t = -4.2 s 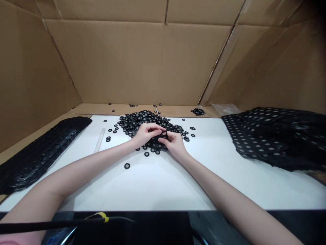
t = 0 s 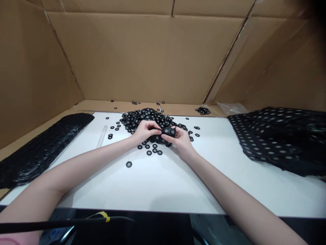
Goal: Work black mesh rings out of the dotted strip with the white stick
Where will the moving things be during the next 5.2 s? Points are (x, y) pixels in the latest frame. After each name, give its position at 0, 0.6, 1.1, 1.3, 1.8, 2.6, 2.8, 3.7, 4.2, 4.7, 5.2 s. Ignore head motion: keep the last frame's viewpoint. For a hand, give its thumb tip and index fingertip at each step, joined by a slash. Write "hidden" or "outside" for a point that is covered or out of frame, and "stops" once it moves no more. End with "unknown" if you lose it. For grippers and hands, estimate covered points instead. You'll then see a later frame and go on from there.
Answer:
left hand: (162, 133)/(160, 131) (160, 135)/(160, 131) (161, 135)/(159, 130) (161, 134)/(159, 130) (163, 130)/(166, 127) (160, 129)/(166, 127) (160, 128)/(163, 127) (153, 115)/(153, 116) (150, 115)/(153, 116) (169, 133)/(169, 136) (166, 127)/(163, 131)
right hand: (161, 136)/(167, 134) (162, 137)/(168, 134) (162, 136)/(167, 133) (161, 136)/(167, 133) (163, 133)/(164, 130) (160, 135)/(161, 129) (159, 136)/(160, 131) (156, 139)/(160, 138) (161, 134)/(160, 130) (160, 139)/(167, 145) (157, 139)/(158, 144)

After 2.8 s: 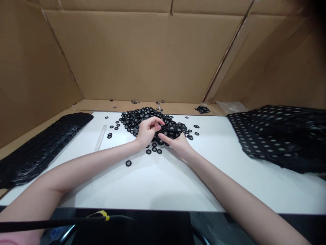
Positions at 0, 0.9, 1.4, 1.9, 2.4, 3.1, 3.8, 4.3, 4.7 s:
left hand: (160, 126)/(163, 125) (152, 113)/(153, 115) (150, 114)/(153, 114) (168, 132)/(169, 135) (165, 126)/(163, 130) (152, 117)/(155, 113) (162, 128)/(168, 124) (165, 131)/(169, 128) (164, 131)/(165, 130)
right hand: (159, 134)/(160, 130) (156, 138)/(160, 136) (161, 133)/(160, 129) (159, 137)/(166, 144) (157, 138)/(158, 142) (165, 128)/(162, 127) (160, 137)/(164, 130) (161, 135)/(173, 126) (160, 137)/(169, 125)

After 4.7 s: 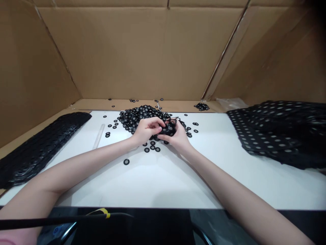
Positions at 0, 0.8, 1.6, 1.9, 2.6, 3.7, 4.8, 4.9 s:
left hand: (162, 129)/(163, 128) (161, 129)/(162, 132) (154, 120)/(156, 123) (157, 118)/(157, 121) (149, 115)/(153, 116) (164, 128)/(166, 128) (156, 115)/(158, 117) (150, 111)/(151, 113)
right hand: (158, 135)/(167, 123) (158, 136)/(166, 127) (157, 137)/(162, 122) (158, 136)/(163, 123) (155, 135)/(158, 130) (156, 134)/(160, 138) (155, 132)/(155, 137) (154, 135)/(153, 139)

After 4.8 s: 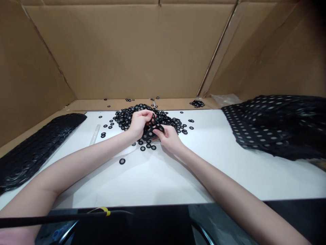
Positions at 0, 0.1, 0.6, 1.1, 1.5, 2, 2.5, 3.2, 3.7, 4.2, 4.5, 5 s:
black perforated rubber sheet: (159, 126) (159, 130) (160, 125) (164, 122) (165, 122) (165, 122) (164, 121) (163, 122) (163, 122) (162, 121) stops
left hand: (151, 114)/(153, 115) (145, 110)/(146, 111) (149, 114)/(154, 111) (157, 124)/(160, 118) (158, 127)/(160, 121) (153, 121)/(160, 121) (155, 122)/(160, 120) (155, 123)/(157, 127) (141, 109)/(144, 109) (156, 122)/(160, 121) (154, 122)/(158, 120) (154, 117)/(156, 120)
right hand: (150, 131)/(151, 135) (149, 133)/(149, 138) (161, 117)/(157, 123) (156, 124)/(155, 126) (156, 127)/(156, 129) (155, 129)/(154, 129) (158, 126)/(157, 130) (156, 129)/(158, 135) (153, 129)/(151, 131) (156, 126)/(155, 128) (155, 126)/(156, 126) (155, 129)/(157, 132)

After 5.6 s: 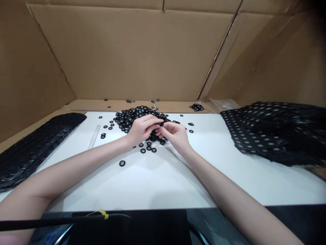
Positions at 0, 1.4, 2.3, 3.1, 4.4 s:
black perforated rubber sheet: (164, 123) (160, 121) (161, 99) (88, 96) (34, 147)
left hand: (158, 124)/(163, 123) (150, 114)/(151, 115) (155, 84)/(157, 86) (86, 39)/(84, 39) (5, 157)/(19, 154)
right hand: (159, 128)/(159, 130) (157, 129)/(159, 131) (156, 130)/(154, 125) (135, 140)/(130, 133) (133, 145)/(127, 142)

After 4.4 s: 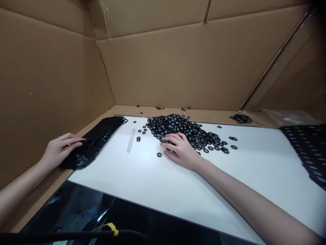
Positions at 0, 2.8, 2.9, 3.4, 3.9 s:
black dotted rubber strip: hidden hidden hidden (214, 219) (191, 198)
white stick: (131, 140) (137, 137) (138, 138) (136, 141) (150, 140)
left hand: (81, 145)/(87, 144) (136, 135)/(140, 134) (136, 136)/(139, 135) (133, 129)/(134, 130) (156, 145)/(150, 148)

